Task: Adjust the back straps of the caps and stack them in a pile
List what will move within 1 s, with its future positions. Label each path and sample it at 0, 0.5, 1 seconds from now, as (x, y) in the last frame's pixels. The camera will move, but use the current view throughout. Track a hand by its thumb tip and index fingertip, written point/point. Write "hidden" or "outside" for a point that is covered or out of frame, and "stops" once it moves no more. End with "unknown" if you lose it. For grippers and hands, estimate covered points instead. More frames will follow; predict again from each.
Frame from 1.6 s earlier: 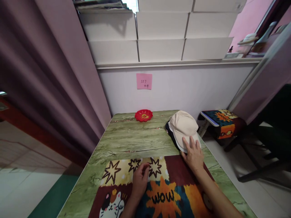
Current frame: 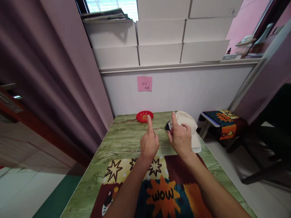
left hand: (157, 134)/(149, 118) (155, 163)/(157, 155) (153, 172)/(155, 166)
right hand: (171, 130)/(173, 114) (170, 149)/(169, 143) (181, 139)/(180, 135)

